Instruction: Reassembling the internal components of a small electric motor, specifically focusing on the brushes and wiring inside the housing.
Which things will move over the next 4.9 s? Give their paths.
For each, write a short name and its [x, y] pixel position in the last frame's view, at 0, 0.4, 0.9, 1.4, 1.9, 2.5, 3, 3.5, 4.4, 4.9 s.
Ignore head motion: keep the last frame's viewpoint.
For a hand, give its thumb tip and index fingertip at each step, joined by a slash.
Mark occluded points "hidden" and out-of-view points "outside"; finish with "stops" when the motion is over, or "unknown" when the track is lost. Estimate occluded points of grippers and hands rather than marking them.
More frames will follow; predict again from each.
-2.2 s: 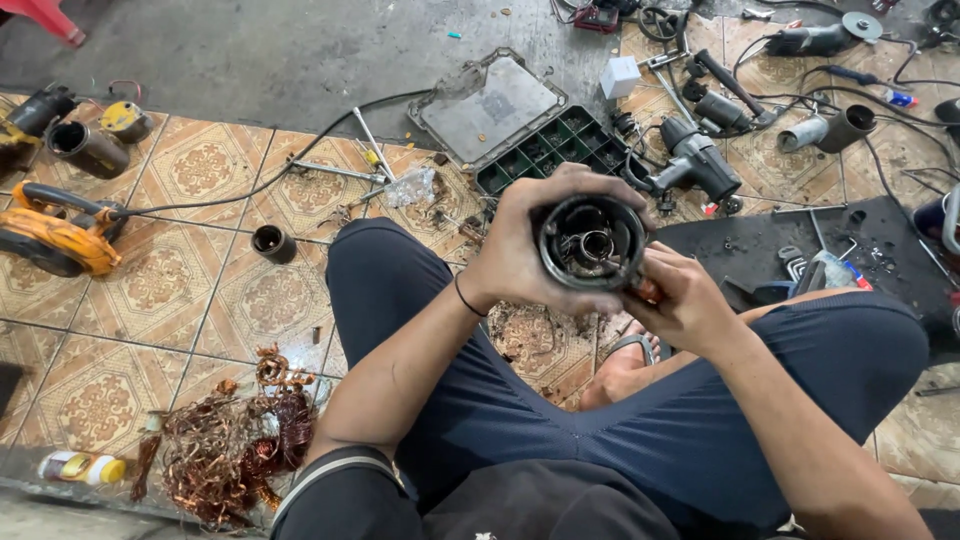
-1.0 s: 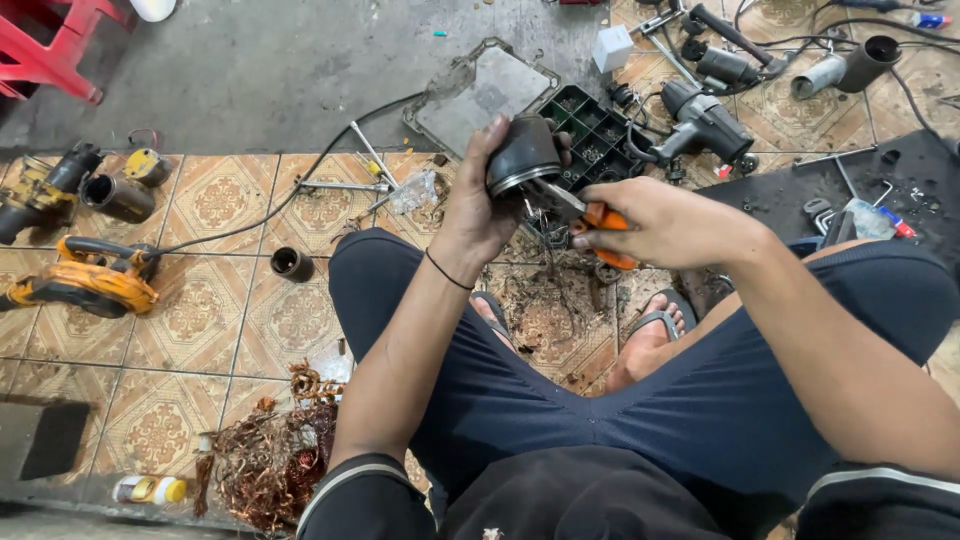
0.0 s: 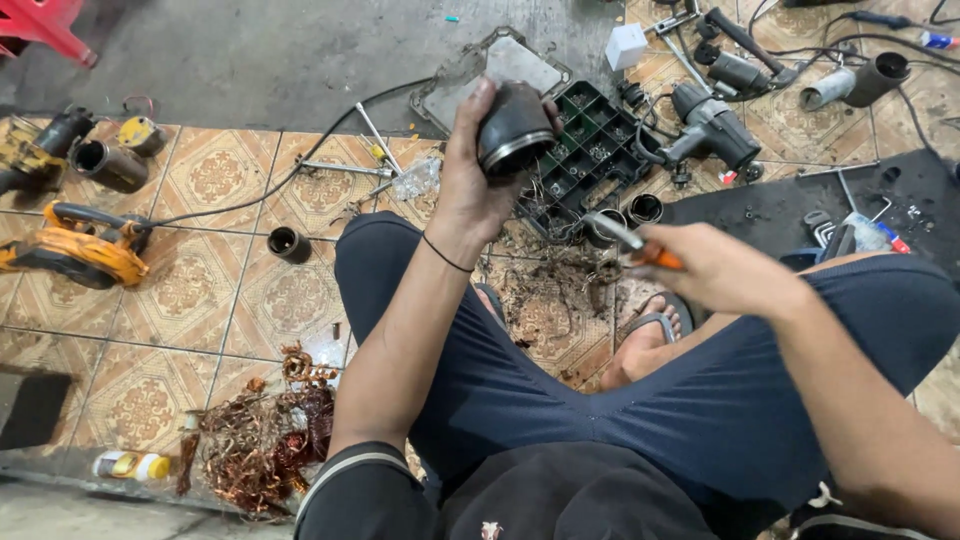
black cylindrical motor housing: [514, 129] [550, 145] [545, 132] [533, 129] [558, 152] [539, 138] [544, 133] [546, 132] [525, 125] [533, 126]
orange-handled needle-nose pliers: [642, 249] [634, 215] [621, 223] [629, 240] [615, 220] [602, 246] [625, 211] [618, 206] [617, 215] [600, 206]
left hand: [484, 92]/[514, 81] [530, 107]/[569, 107] [517, 89]/[551, 96] [495, 83]/[542, 93] [524, 95]/[588, 109] [495, 87]/[556, 93] [503, 98]/[553, 86] [505, 100]/[557, 87] [486, 88]/[535, 79] [497, 95]/[541, 81]
right hand: [648, 280]/[641, 263] [633, 247]/[641, 225] [619, 246]/[618, 223] [632, 264]/[620, 233] [607, 244]/[598, 217] [589, 271]/[586, 231] [620, 236]/[614, 195] [612, 230]/[611, 197] [614, 239]/[616, 220] [597, 230]/[598, 205]

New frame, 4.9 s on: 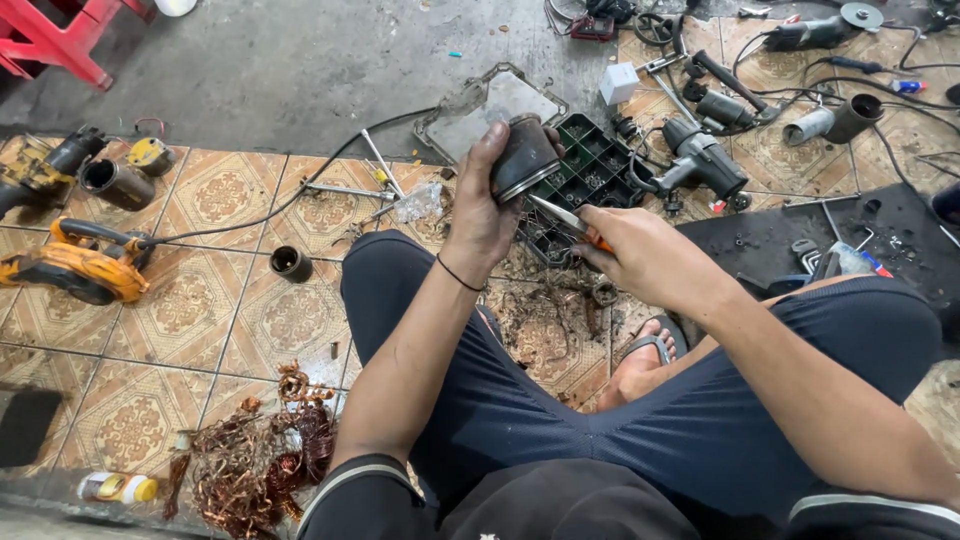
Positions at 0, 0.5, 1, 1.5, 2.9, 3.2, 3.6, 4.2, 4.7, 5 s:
black cylindrical motor housing: [525, 158] [499, 151] [503, 160] [523, 161] [530, 170] [536, 172] [549, 173] [547, 181] [548, 190] [580, 213]
orange-handled needle-nose pliers: [588, 231] [571, 271] [603, 243] [564, 259] [577, 246] [575, 246] [586, 253] [605, 243] [634, 255] [713, 263]
left hand: [492, 130]/[531, 119] [457, 112]/[502, 111] [460, 113]/[519, 119] [484, 123]/[530, 124] [485, 123]/[561, 132] [490, 127]/[563, 137] [513, 138]/[573, 130] [538, 171]/[577, 133] [595, 247]/[575, 149] [627, 234]/[608, 170]
right hand: [585, 253]/[586, 231] [575, 296]/[576, 269] [601, 267]/[608, 246] [561, 285]/[563, 254] [576, 263]/[569, 244] [561, 266]/[565, 249] [583, 274]/[580, 244] [592, 252]/[585, 242] [623, 283]/[628, 263] [715, 296]/[720, 295]

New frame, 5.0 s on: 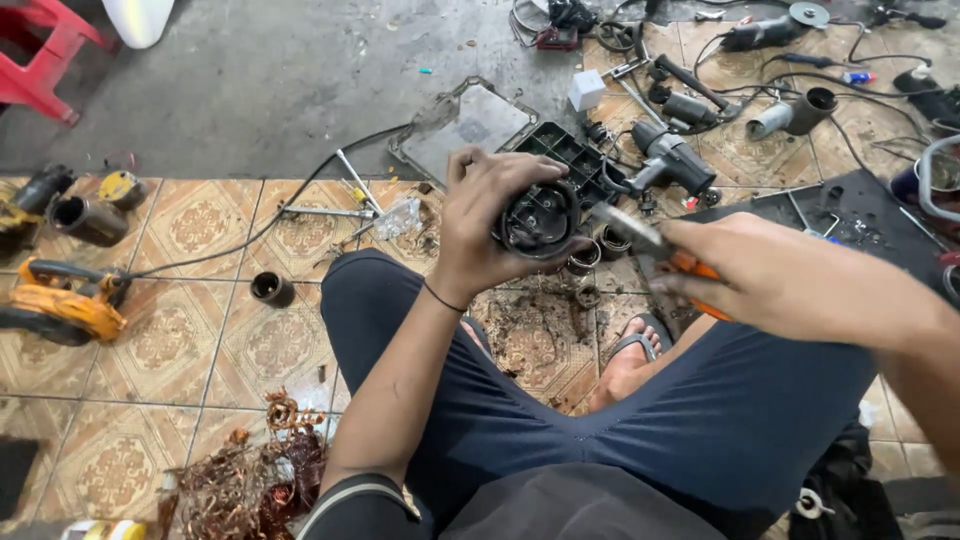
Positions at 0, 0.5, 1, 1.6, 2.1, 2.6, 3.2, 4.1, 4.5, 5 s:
black cylindrical motor housing: [537, 218] [553, 220] [564, 218] [571, 223] [584, 237] [525, 208] [545, 263] [531, 271] [543, 271] [542, 285]
orange-handled needle-nose pliers: [672, 255] [601, 250] [623, 290] [604, 272] [627, 294] [690, 306] [609, 263] [611, 265] [592, 272] [620, 283]
left hand: [586, 234]/[558, 174] [589, 219]/[573, 178] [586, 204]/[591, 177] [591, 232]/[584, 178] [601, 247]/[603, 197] [563, 234]/[550, 167] [561, 299]/[580, 233] [535, 332]/[567, 254] [539, 326]/[575, 255] [543, 343]/[572, 273]
right hand: [676, 287]/[682, 285] [583, 267]/[609, 271] [564, 262]/[593, 266] [587, 295]/[614, 295] [618, 317]/[636, 323] [679, 321]/[668, 322] [643, 347]/[656, 266] [667, 304]/[647, 253] [636, 341]/[626, 271] [630, 310]/[662, 296]

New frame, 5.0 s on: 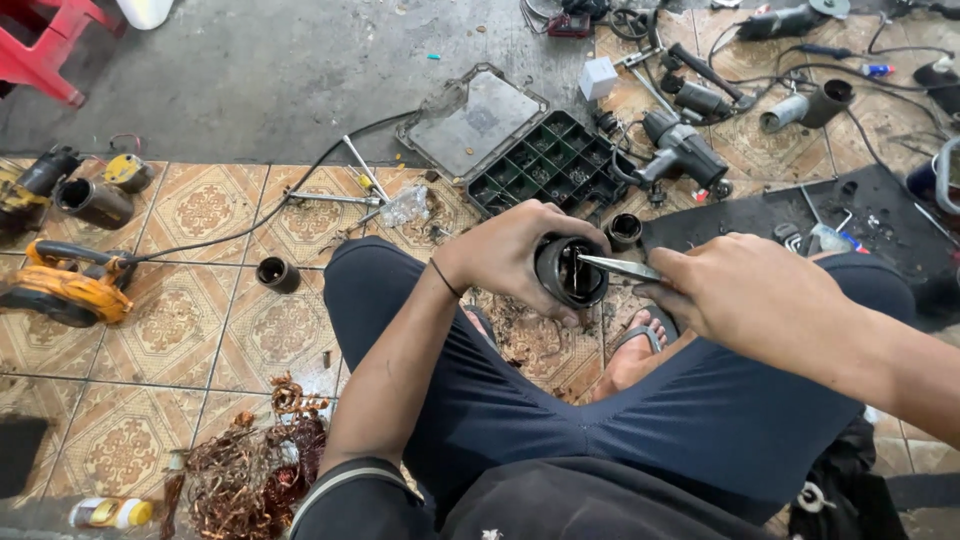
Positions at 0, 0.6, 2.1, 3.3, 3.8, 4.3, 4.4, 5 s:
black cylindrical motor housing: [571, 270] [560, 264] [550, 266] [558, 256] [555, 255] [559, 272] [561, 270] [570, 224]
orange-handled needle-nose pliers: [648, 273] [719, 313] [714, 308] [651, 280] [727, 276] [772, 264] [730, 268] [656, 271]
thin copper wire strands: hidden hidden hidden hidden hidden [659, 283] [664, 279] [657, 184]
left hand: [570, 328]/[603, 260] [555, 314]/[588, 255] [543, 316]/[584, 256] [565, 302]/[575, 252] [562, 307]/[585, 245] [558, 331]/[600, 259] [559, 328]/[605, 253] [585, 290]/[608, 186]
right hand: [657, 301]/[691, 288] [719, 339]/[742, 333] [691, 318]/[704, 315] [673, 311]/[697, 288] [711, 299]/[747, 287] [753, 278]/[757, 279] [715, 279]/[712, 280] [633, 287]/[652, 285]

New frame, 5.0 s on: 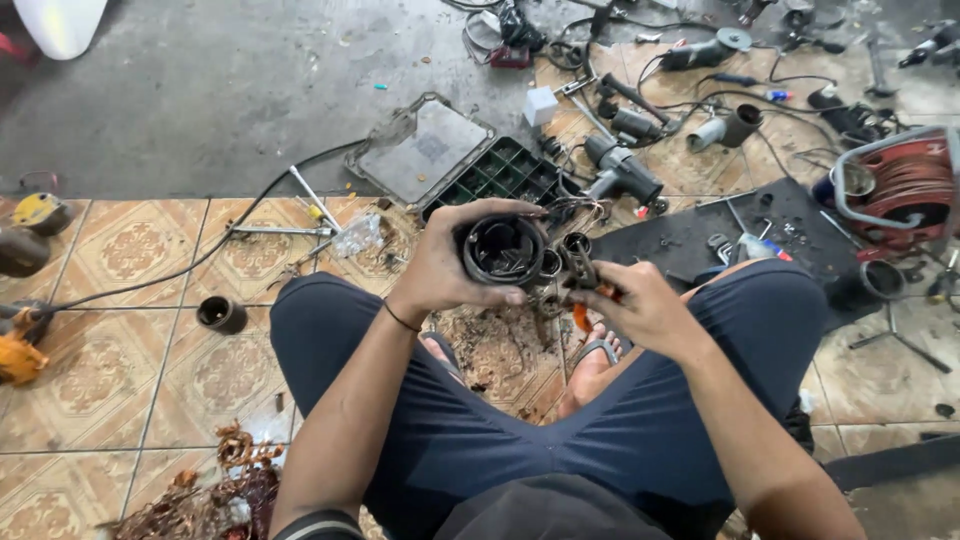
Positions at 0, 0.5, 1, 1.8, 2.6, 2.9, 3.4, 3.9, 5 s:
black cylindrical motor housing: [502, 249] [515, 273] [523, 294] [518, 285] [517, 271] [512, 261] [519, 261] [524, 261] [525, 286]
orange-handled needle-nose pliers: [588, 287] [611, 281] [618, 286] [601, 285] [565, 269] [570, 262] [575, 269] [566, 266] [586, 269]
thin copper wire strands: [576, 207] [608, 248] hidden hidden hidden hidden hidden hidden hidden
left hand: [523, 310]/[534, 211] [533, 336]/[551, 230] [529, 357]/[563, 254] [530, 343]/[555, 272] [522, 314]/[536, 238] [527, 304]/[527, 230] [539, 307]/[539, 220] [539, 301]/[538, 222] [533, 327]/[544, 252]
right hand: [570, 304]/[586, 300] [604, 298]/[616, 298] [602, 306]/[629, 301] [603, 306]/[606, 300] [587, 291]/[601, 284] [577, 281]/[577, 278] [567, 291]/[580, 280] [561, 295]/[581, 286] [590, 289]/[602, 278]

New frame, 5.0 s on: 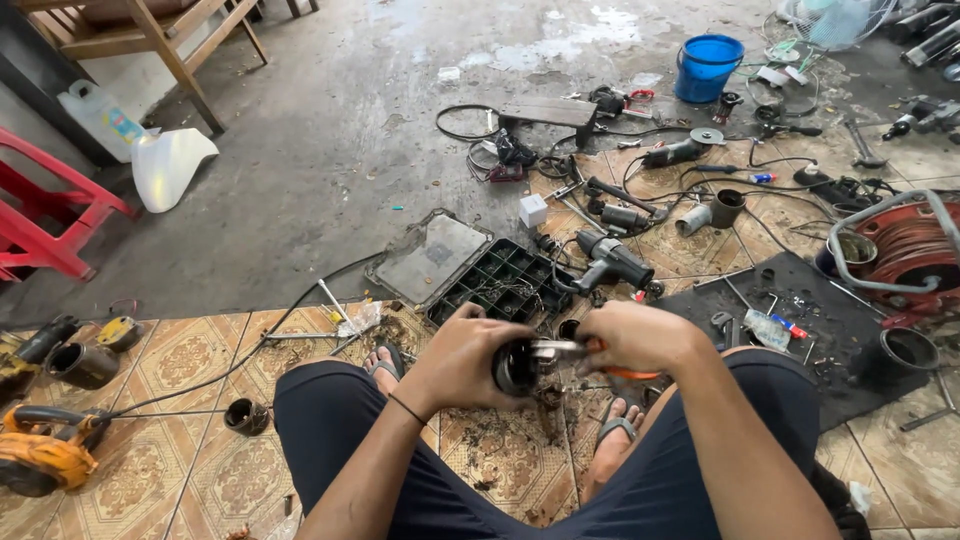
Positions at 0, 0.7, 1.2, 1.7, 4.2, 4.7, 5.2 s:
black cylindrical motor housing: [518, 366] [502, 339] [505, 340] [513, 355] [506, 321] [478, 298] [472, 304]
orange-handled needle-nose pliers: [582, 349] hidden hidden outside hidden [635, 280] [608, 316]
left hand: [527, 405]/[532, 334] [525, 378]/[509, 298] [525, 379]/[512, 299] [534, 389]/[525, 313] [532, 360]/[513, 286] [514, 328]/[474, 265] [506, 333]/[472, 271]

